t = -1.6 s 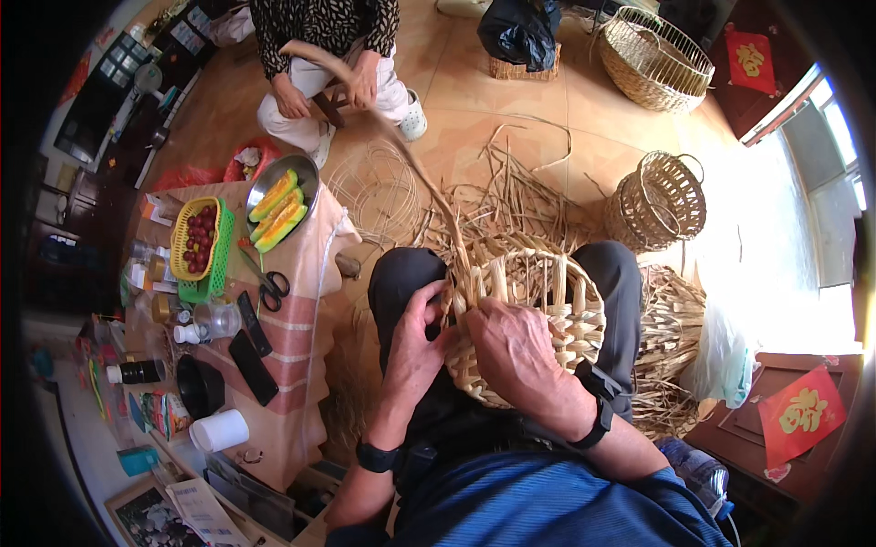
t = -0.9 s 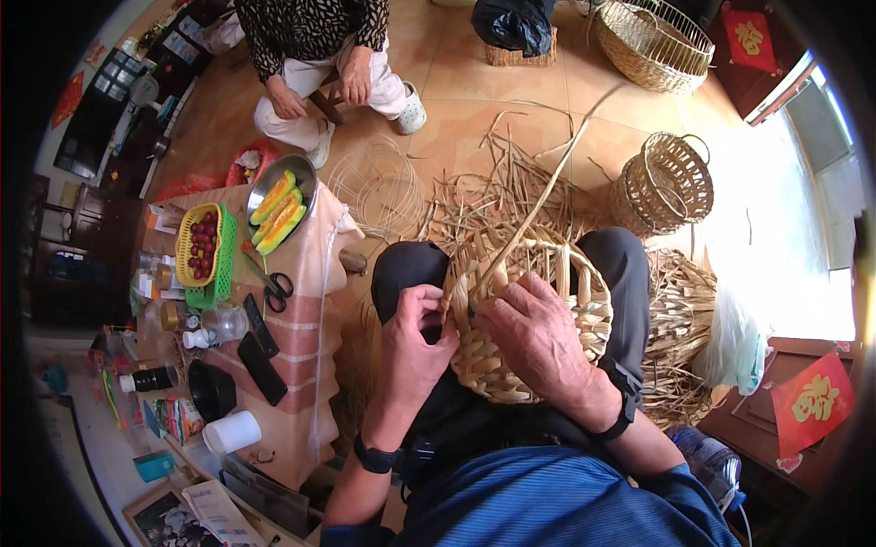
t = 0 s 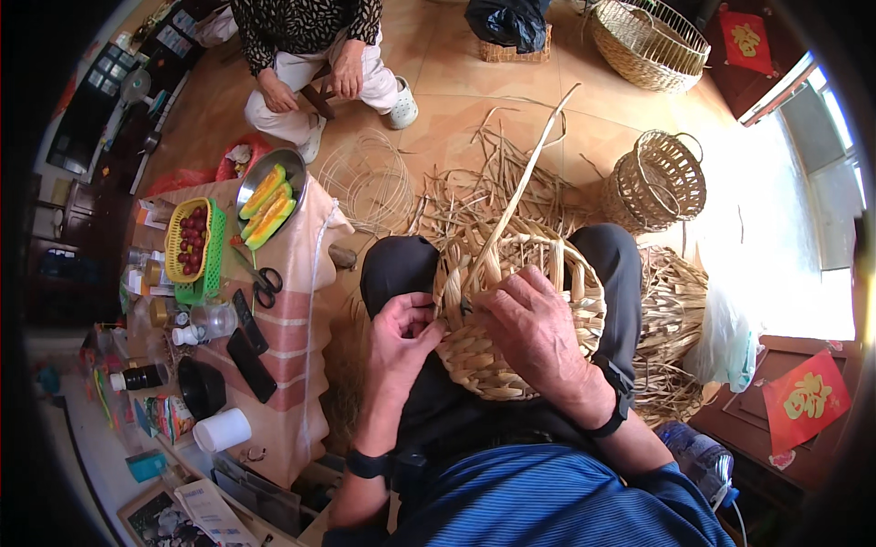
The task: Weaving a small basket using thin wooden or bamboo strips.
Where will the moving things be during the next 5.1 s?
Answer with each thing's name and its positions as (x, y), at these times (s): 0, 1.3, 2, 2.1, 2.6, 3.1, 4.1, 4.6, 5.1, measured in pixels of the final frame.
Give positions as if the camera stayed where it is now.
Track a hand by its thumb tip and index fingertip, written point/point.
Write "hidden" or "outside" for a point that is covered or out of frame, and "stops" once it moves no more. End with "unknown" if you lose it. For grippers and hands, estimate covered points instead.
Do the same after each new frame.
small partly woven basket: (517, 312) (516, 310) (536, 303) (538, 304) (541, 302) (542, 302) (536, 303) stops
long weaving strip: (516, 200) (408, 348) (322, 382) (328, 380) (389, 271) (379, 280) (369, 284) (360, 297) (358, 292)
left hand: (443, 323)/(429, 297) (385, 352)/(379, 372) (272, 387)/(288, 388) (297, 384)/(298, 363) (441, 327)/(445, 318) (460, 337)/(464, 323) (473, 349)/(459, 318) (471, 337)/(466, 317) (476, 341)/(465, 315)
right hand: (487, 320)/(483, 306) (603, 271)/(599, 259) (480, 342)/(470, 326) (475, 345)/(467, 329) (490, 330)/(488, 319) (480, 343)/(492, 336) (498, 349)/(485, 328) (490, 343)/(487, 329) (495, 333)/(482, 327)

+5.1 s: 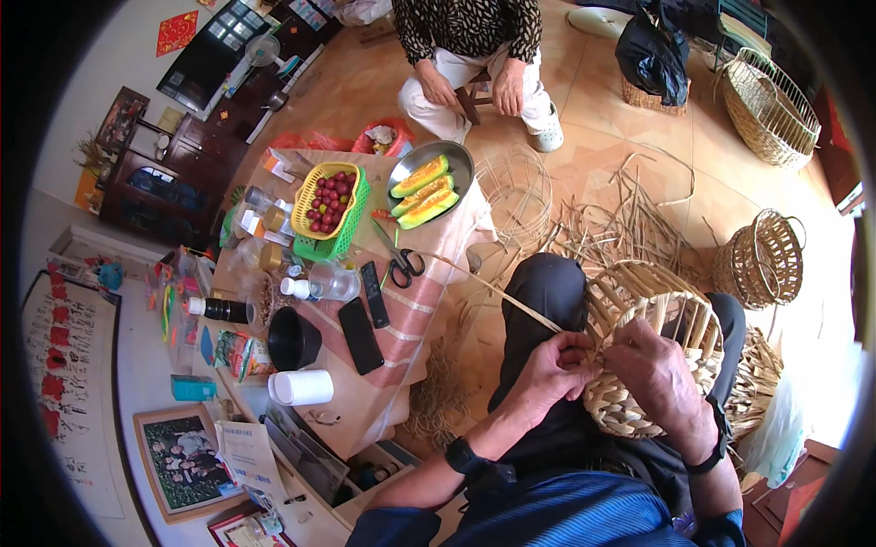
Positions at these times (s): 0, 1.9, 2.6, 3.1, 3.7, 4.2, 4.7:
long weaving strip: (506, 297) (558, 337) (611, 369) (635, 366) (659, 329) (683, 318) (695, 292)
left hand: (599, 370)/(593, 345) (595, 375)/(581, 369) (585, 368)/(577, 366) (587, 362)/(575, 361) (577, 352)/(569, 354) (598, 348)/(603, 336) (583, 328)/(586, 320)
right hand: (620, 366)/(612, 358) (637, 367)/(639, 357) (611, 447)/(606, 434) (630, 384)/(648, 387) (658, 340)/(659, 331) (676, 337)/(685, 324) (674, 294)/(651, 308)

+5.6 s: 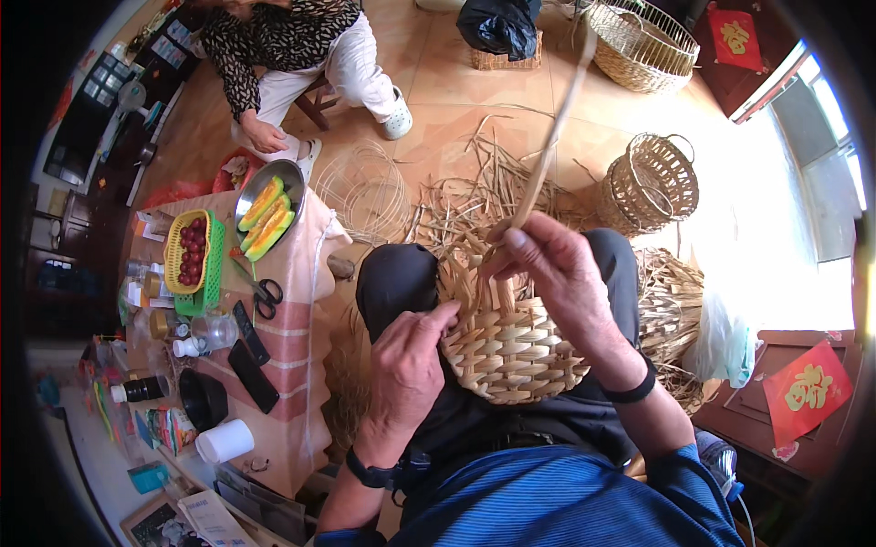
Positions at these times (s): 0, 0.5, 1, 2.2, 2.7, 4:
small partly woven basket: (513, 317) (512, 314) (513, 315) (520, 314) (516, 316) (491, 314)
long weaving strip: (531, 191) (572, 241) (573, 225) (429, 334) (460, 302) (543, 308)
left hand: (427, 331)/(451, 303) (425, 328)/(439, 303) (475, 347)/(477, 303) (485, 352)/(471, 324) (483, 355)/(470, 325) (409, 333)/(413, 317)
right hand: (507, 234)/(489, 241) (571, 246)/(552, 252) (559, 239)/(538, 240) (476, 306)/(479, 293) (544, 289)/(546, 281) (636, 276)/(617, 288)

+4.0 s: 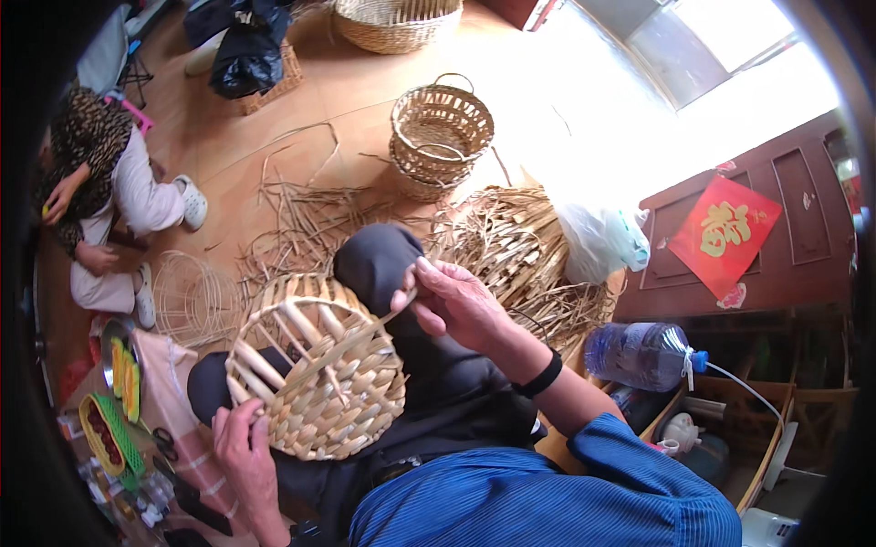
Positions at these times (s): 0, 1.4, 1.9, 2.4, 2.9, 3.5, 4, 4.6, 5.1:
small partly woven basket: (315, 366) (284, 387) (291, 380) (314, 365) stops
long weaving strip: (359, 334) (395, 333) (395, 333) (395, 333) (395, 333) (323, 363) (352, 297) (329, 202) (273, 277)
small bunch of short strips: hidden (506, 293) (490, 297) (510, 251) (326, 350) (338, 355) (342, 339) (286, 267) (299, 345)
left hand: (257, 423)/(250, 409) (183, 399)/(191, 395) (188, 391)/(194, 386) (211, 391)/(210, 383) (284, 394)/(271, 366) (285, 384)/(278, 364) (294, 372)/(286, 365) (349, 385)/(285, 344) (336, 381)/(330, 375)
right hand: (427, 255)/(410, 279) (501, 309)/(501, 310) (497, 299)/(503, 305) (517, 270)/(515, 271) (364, 354)/(351, 339) (354, 352)/(355, 339) (340, 347)/(337, 339) (275, 293)/(279, 288) (309, 345)/(313, 339)

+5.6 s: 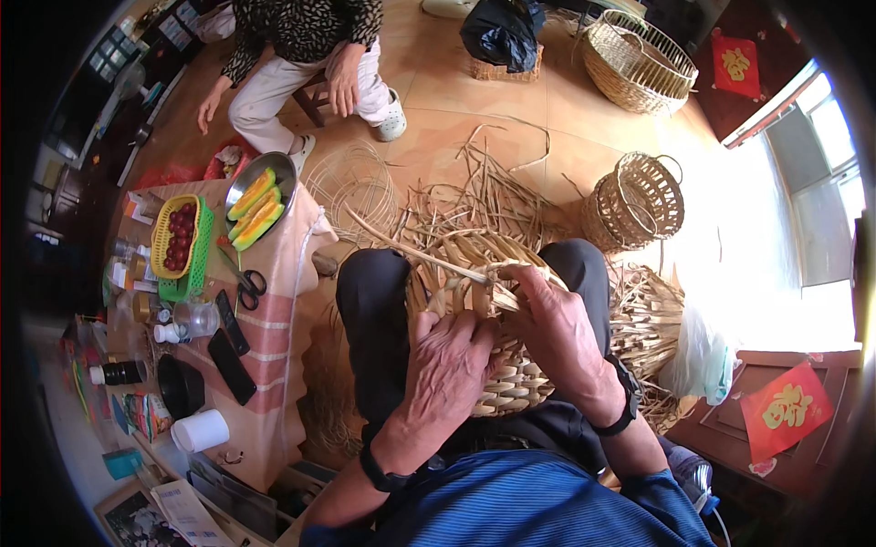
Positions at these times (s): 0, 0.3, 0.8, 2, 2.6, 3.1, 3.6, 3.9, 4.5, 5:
long weaving strip: (431, 258) (445, 279) (508, 294) (548, 295) (543, 301) (573, 325) (576, 322) (578, 320) (572, 332) (565, 303)
small bunch of short strips: (508, 297) (570, 308) (611, 323) (582, 328) (567, 336) (638, 312) (627, 301) (621, 298) (630, 330) (623, 290)
left hand: (498, 355)/(494, 329) (494, 367)/(495, 325) (400, 310)/(406, 304) (434, 359)/(420, 339) (424, 352)/(411, 336) (423, 354)/(426, 337) (419, 357)/(405, 331) (418, 357)/(403, 334) (463, 340)/(472, 320) (487, 334)/(515, 300)
right hand: (516, 306)/(511, 281) (530, 316)/(537, 310) (572, 331)/(576, 320) (580, 334)/(581, 321) (577, 318)/(584, 310) (613, 306)/(614, 324) (609, 299)/(609, 318) (601, 291)/(603, 311) (606, 318)/(607, 347) (592, 286)/(583, 288)

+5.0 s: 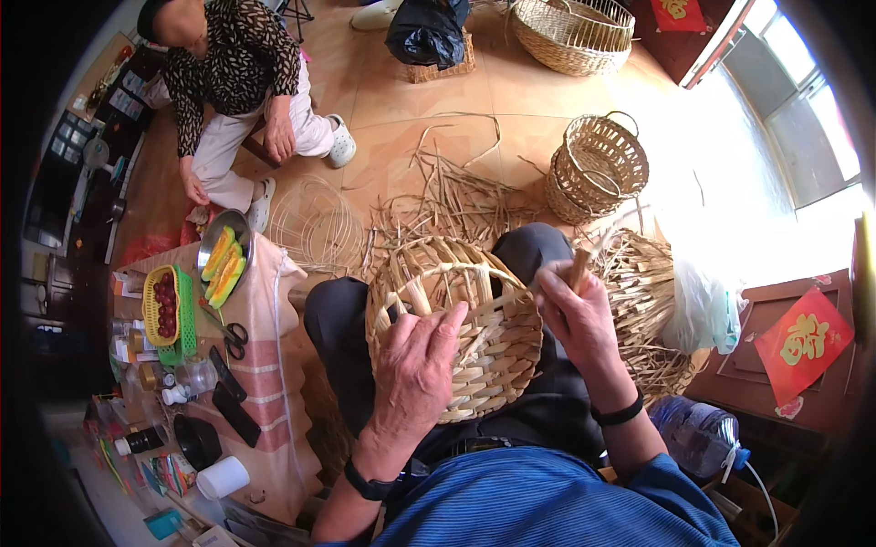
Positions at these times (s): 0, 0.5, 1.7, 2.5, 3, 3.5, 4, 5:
long weaving strip: (534, 291) (496, 216) (426, 288) (426, 253) (433, 246) (421, 255) (432, 297) (510, 299)
small bunch of short strips: (579, 269) (490, 249) (476, 300) (496, 294) (503, 290) (486, 315) (497, 279) (578, 294)
left hand: (443, 343)/(460, 306) (463, 343)/(476, 308) (453, 342)/(463, 326) (456, 339)/(473, 323) (455, 344)/(475, 319) (452, 346)/(472, 322) (431, 346)/(452, 309) (436, 339)/(444, 324)
right hand: (544, 272)/(536, 276) (469, 266)/(484, 266) (471, 312)/(478, 297) (487, 315)/(491, 298) (487, 306)/(495, 296) (492, 322)/(495, 304) (497, 295)/(510, 276) (539, 298)/(542, 300)

